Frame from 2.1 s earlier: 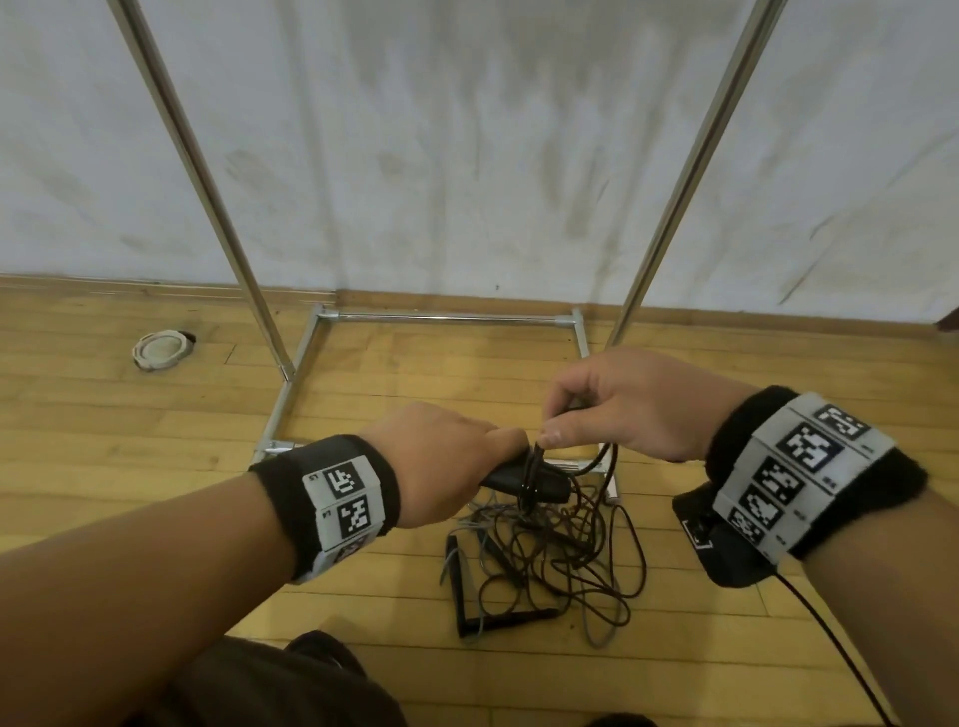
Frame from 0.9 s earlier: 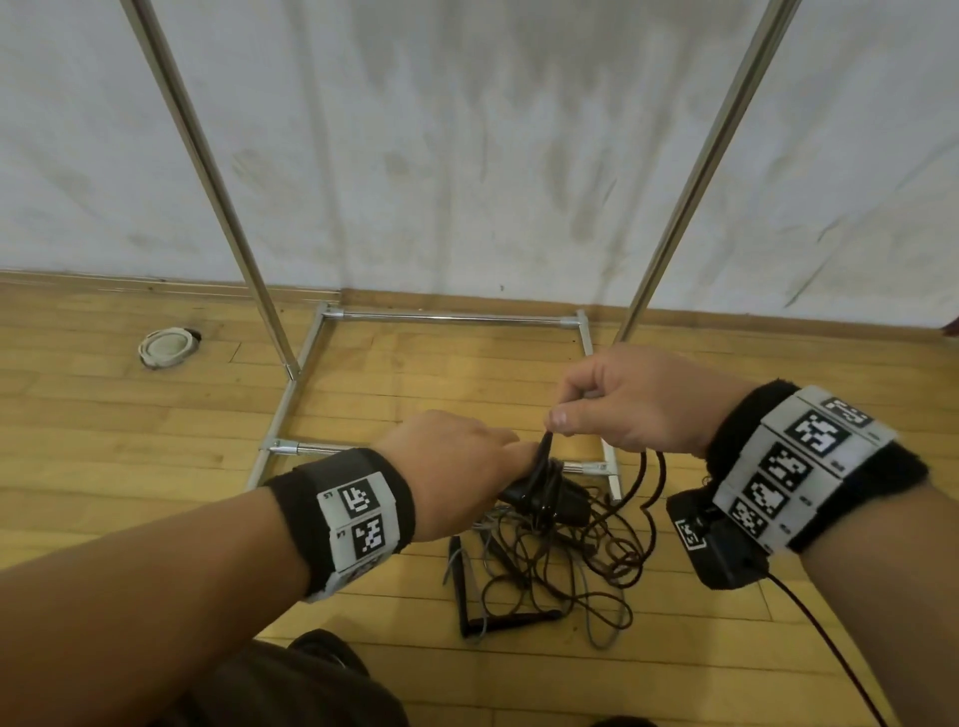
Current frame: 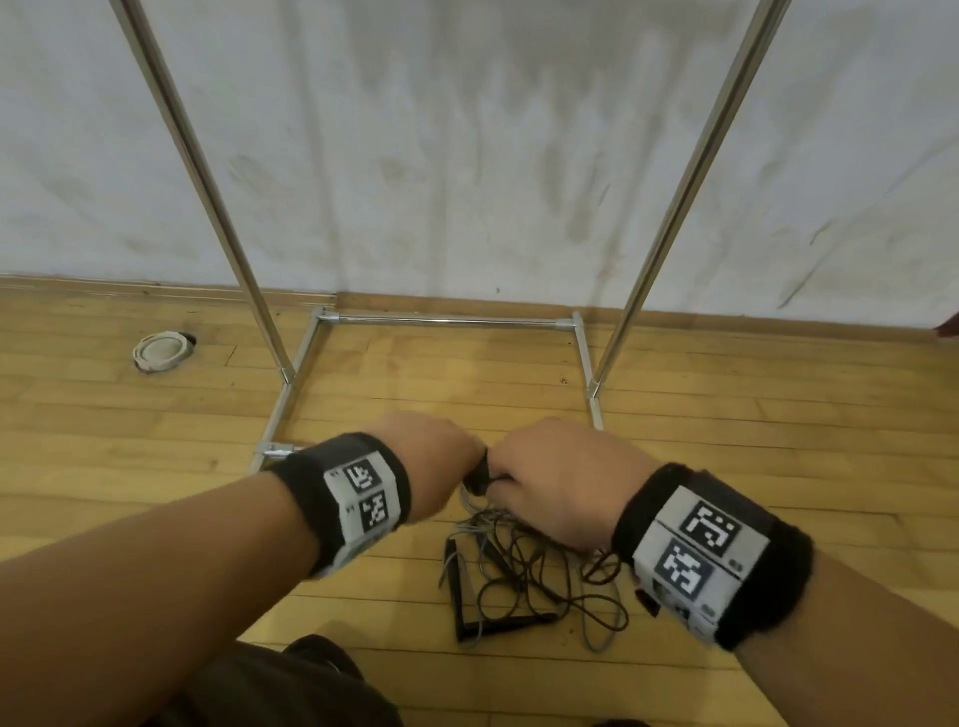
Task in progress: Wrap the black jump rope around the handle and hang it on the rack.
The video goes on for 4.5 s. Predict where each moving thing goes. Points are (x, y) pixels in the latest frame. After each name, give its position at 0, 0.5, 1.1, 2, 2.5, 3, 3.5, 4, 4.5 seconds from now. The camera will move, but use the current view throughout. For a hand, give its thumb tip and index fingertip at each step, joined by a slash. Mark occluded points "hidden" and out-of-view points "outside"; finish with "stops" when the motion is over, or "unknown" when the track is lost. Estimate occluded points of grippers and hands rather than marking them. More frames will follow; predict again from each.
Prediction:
black jump rope: (478, 474) (520, 505) (493, 375) (489, 353) (481, 342) (517, 400) (517, 501) (467, 383) (476, 366)
left hand: (438, 471)/(461, 465) (487, 463)/(516, 455) (501, 346)/(528, 402) (512, 364)/(510, 381) (493, 347)/(506, 366) (525, 424)/(529, 441) (497, 527)/(511, 474) (500, 390)/(482, 402) (464, 352)/(476, 366)
right hand: (483, 480)/(497, 496) (480, 477)/(504, 459) (471, 371)/(489, 422) (484, 383)/(498, 416) (516, 400)/(537, 440) (554, 458)/(556, 472) (507, 459)/(522, 477) (513, 417)/(518, 451) (507, 422)/(517, 456)

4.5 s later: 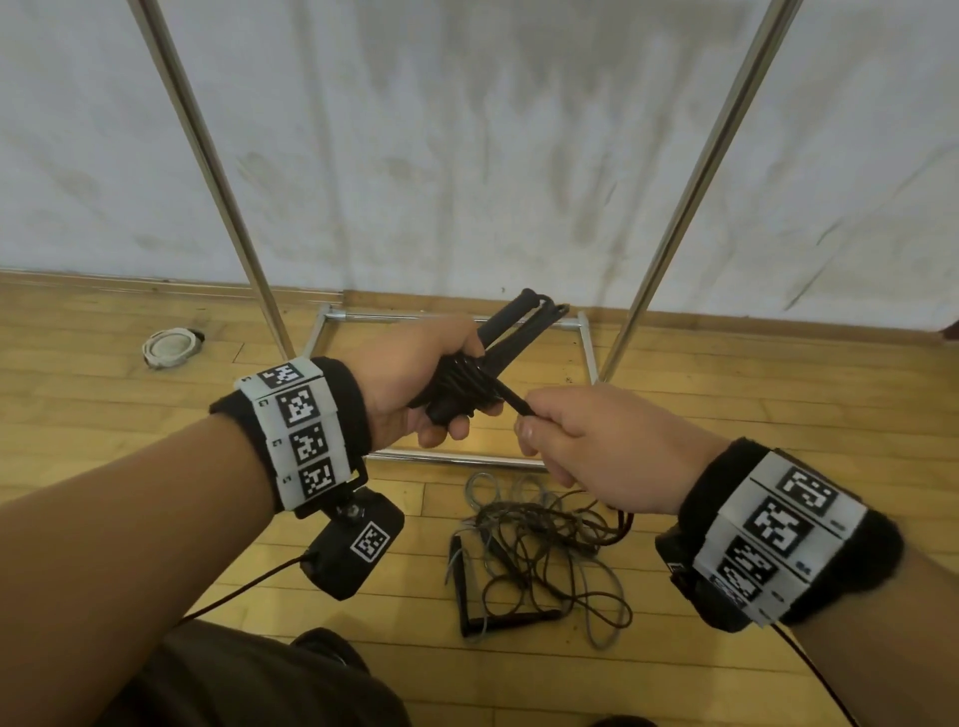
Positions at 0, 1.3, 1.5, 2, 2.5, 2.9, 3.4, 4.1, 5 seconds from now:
black jump rope: (485, 363) (471, 383) (470, 375) (471, 360) (546, 501) (488, 470) (455, 355) (515, 424) (437, 347)
left hand: (474, 350)/(485, 363) (512, 362)/(492, 395) (483, 343)/(479, 372) (469, 341)/(477, 372) (542, 531)/(550, 505) (503, 479)/(506, 469) (481, 316)/(479, 361) (529, 424)/(540, 423) (470, 335)/(462, 345)
right hand: (517, 419)/(526, 452) (525, 420)/(525, 447) (537, 424)/(536, 455) (544, 419)/(546, 450) (541, 475)/(536, 477) (496, 433)/(515, 445) (520, 392)/(531, 419) (548, 431)/(548, 450) (528, 384)/(536, 406)

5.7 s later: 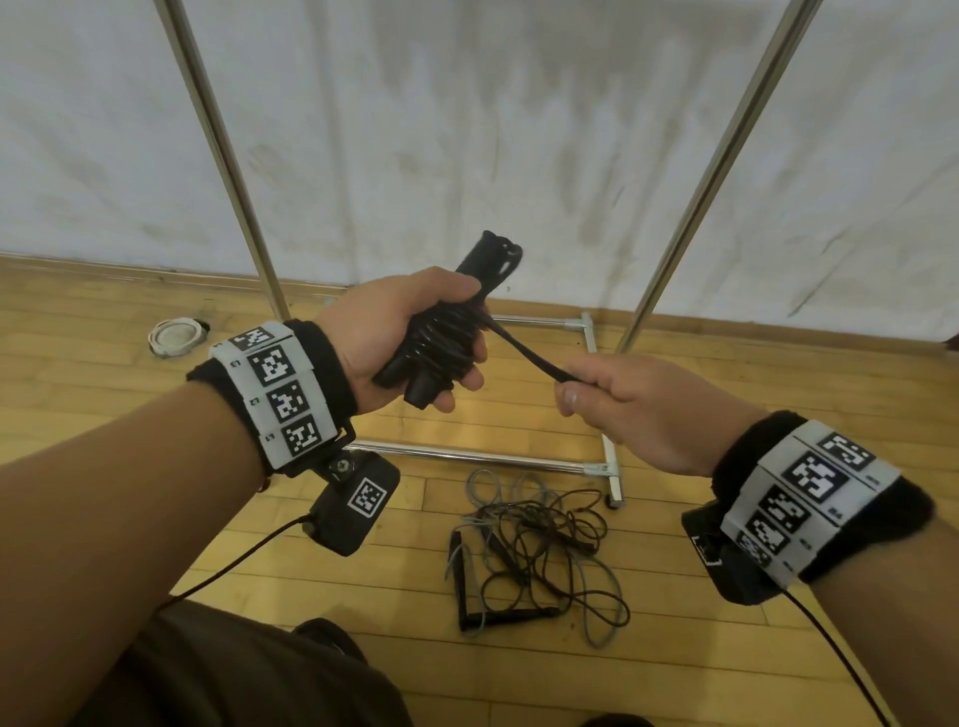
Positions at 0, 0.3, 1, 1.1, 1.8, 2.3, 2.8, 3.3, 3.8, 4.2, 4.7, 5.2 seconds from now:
black jump rope: (454, 322) (525, 551) (496, 398) (496, 393) (483, 376) (488, 376) (493, 379) (499, 387) (498, 397) (492, 411) stops
left hand: (478, 297)/(487, 322) (560, 558)/(546, 544) (534, 385)/(541, 374) (538, 369)/(545, 372) (503, 319)/(514, 361) (505, 316)/(518, 353) (513, 321)/(522, 358) (518, 328)/(528, 367) (524, 343)/(533, 369) (522, 355)/(519, 387) (544, 378)/(527, 380) (544, 359)/(534, 373)
right hand: (562, 387)/(569, 418) (553, 462)/(560, 474) (548, 349)/(548, 386) (549, 347)/(545, 379) (583, 338)/(556, 319) (581, 332)/(559, 307) (569, 329)/(547, 299) (565, 327)/(553, 309) (557, 361)/(544, 324) (562, 331)/(552, 316) (548, 353)/(545, 340) (555, 345)/(549, 334)

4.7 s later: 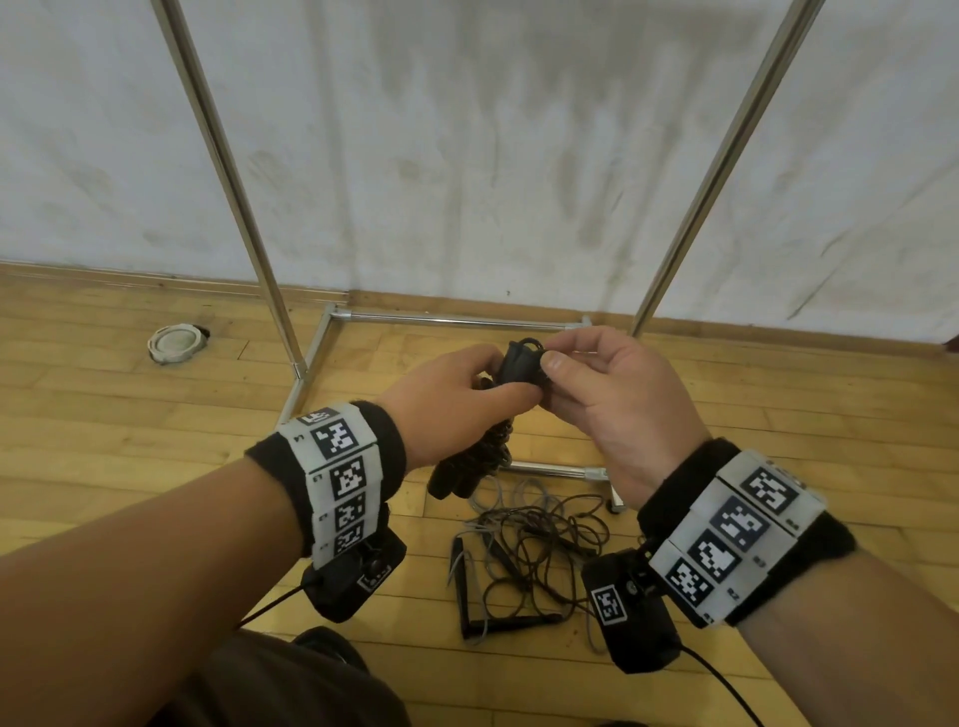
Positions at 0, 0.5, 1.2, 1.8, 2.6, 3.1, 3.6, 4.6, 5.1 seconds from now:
black jump rope: (489, 421) (491, 424) (491, 420) (498, 399) (494, 409) (491, 406) (486, 403) (479, 406) (476, 430)
left hand: (546, 386)/(529, 388) (546, 368)/(536, 381) (548, 361)/(549, 384) (552, 339)/(561, 367) (547, 367)/(530, 342) (543, 334)/(539, 327) (548, 342)/(551, 318) (538, 366)/(542, 338) (553, 393)/(548, 368)
right hand: (551, 361)/(547, 348) (557, 354)/(551, 342) (549, 342)/(552, 332) (567, 315)/(562, 295) (550, 328)/(538, 307) (575, 308)/(581, 278) (568, 314)/(558, 293) (576, 324)/(578, 304) (586, 320)/(595, 297)

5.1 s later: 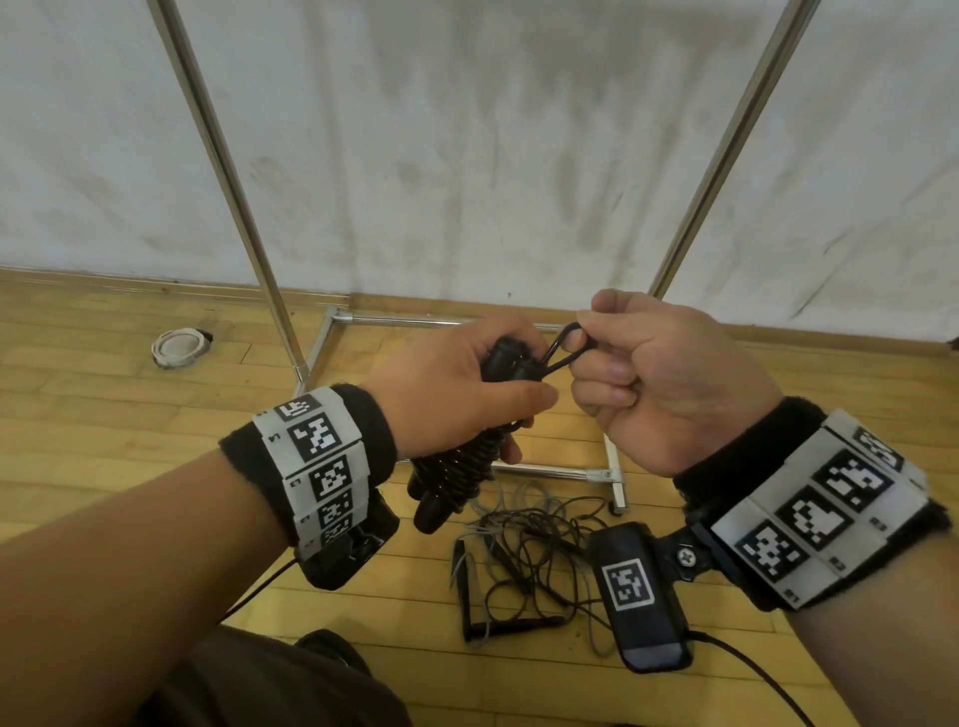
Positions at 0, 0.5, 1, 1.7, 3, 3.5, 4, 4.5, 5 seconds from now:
black jump rope: (474, 433) (480, 460) (481, 462) (460, 375) (489, 423) (500, 410) (497, 444) (481, 365) (418, 154)
left hand: (550, 396)/(544, 371) (543, 425)/(548, 402) (547, 424)/(544, 417) (466, 310)/(457, 302) (523, 356)/(528, 411) (517, 346)/(544, 373) (536, 421)/(538, 437) (526, 325)/(534, 293) (486, 36)/(497, 77)
right hand: (582, 323)/(591, 299) (578, 333)/(592, 323) (597, 345)/(609, 323) (447, 428)/(462, 458) (544, 329)/(521, 349) (567, 319)/(536, 335) (527, 333)/(508, 370) (527, 246)/(513, 222) outside/(468, 10)

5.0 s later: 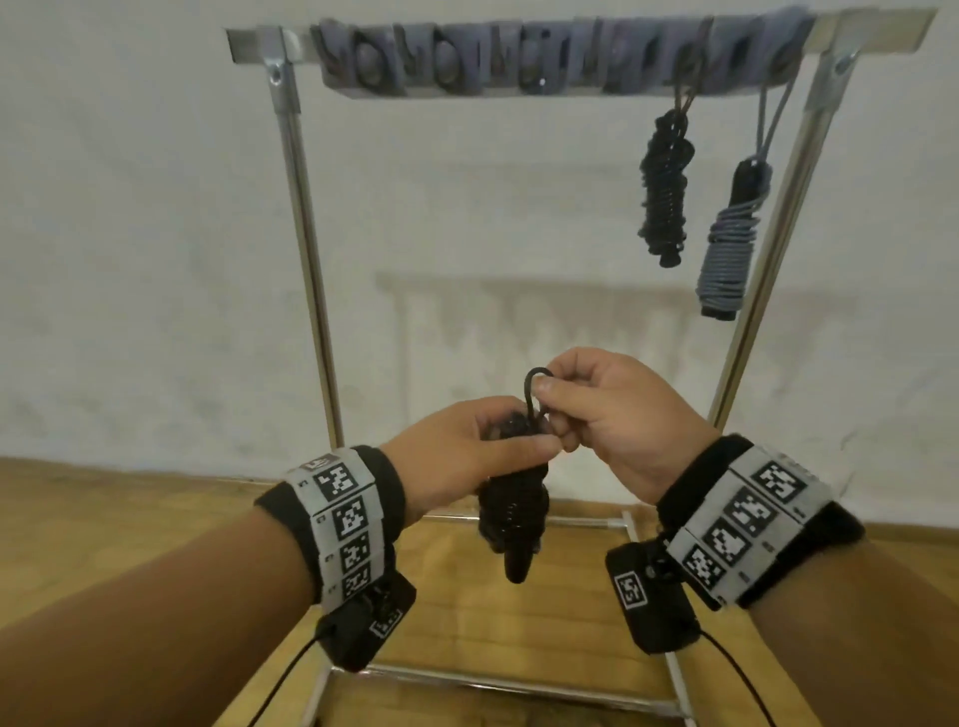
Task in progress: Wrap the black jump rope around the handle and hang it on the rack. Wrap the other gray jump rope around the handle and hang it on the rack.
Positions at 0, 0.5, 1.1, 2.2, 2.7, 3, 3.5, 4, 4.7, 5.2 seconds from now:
black jump rope: (514, 492) (564, 362) (555, 274) (596, 161) (595, 188) (571, 170) hidden hidden hidden hidden
left hand: (556, 437)/(556, 431) (556, 338)/(542, 328) (570, 180)/(571, 186) (574, 51)/(576, 74) (571, 102)/(568, 124) (558, 265)/(556, 281) outside outside outside outside
right hand: (537, 384)/(536, 395) (544, 281)/(547, 280) (588, 151)/(595, 157) (618, 51)/(621, 81) (593, 90)/(592, 113) (615, 205)/(614, 222) (620, 699)/(629, 706) outside outside outside

